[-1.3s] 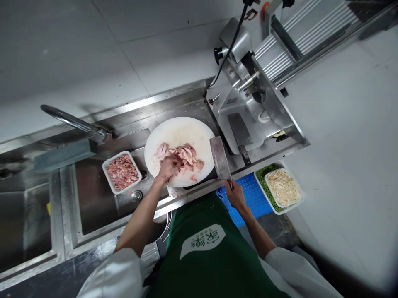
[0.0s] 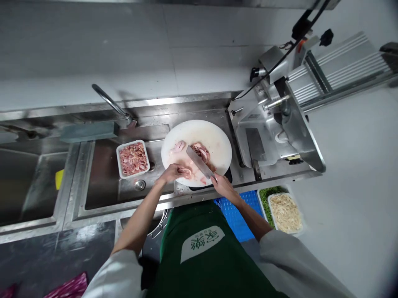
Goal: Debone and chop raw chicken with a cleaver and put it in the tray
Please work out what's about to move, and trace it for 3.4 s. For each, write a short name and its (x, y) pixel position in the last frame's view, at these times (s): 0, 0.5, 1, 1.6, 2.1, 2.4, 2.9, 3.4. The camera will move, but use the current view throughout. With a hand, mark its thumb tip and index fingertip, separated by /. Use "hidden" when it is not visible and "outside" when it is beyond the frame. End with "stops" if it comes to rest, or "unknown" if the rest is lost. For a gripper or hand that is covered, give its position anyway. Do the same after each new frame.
steel cleaver: (199, 162) (192, 166) (164, 132) (173, 160) (198, 152) (197, 163) (185, 155) (181, 162)
raw chicken piece: (185, 172) (177, 171) (172, 168) (172, 173) (180, 170) (184, 172) (178, 173) (176, 174)
left hand: (187, 172)/(184, 168) (176, 168)/(178, 166) (140, 189)/(141, 187) (180, 171)/(182, 168) (183, 172)/(186, 165) (188, 174)/(181, 169) (179, 180)/(178, 179) (184, 178)/(184, 176)
right hand: (212, 177)/(211, 178) (206, 182)/(206, 182) (188, 165)/(186, 160) (185, 172)/(186, 171) (209, 170)/(208, 171) (210, 181)/(209, 181) (202, 175)/(202, 173) (195, 176)/(195, 176)

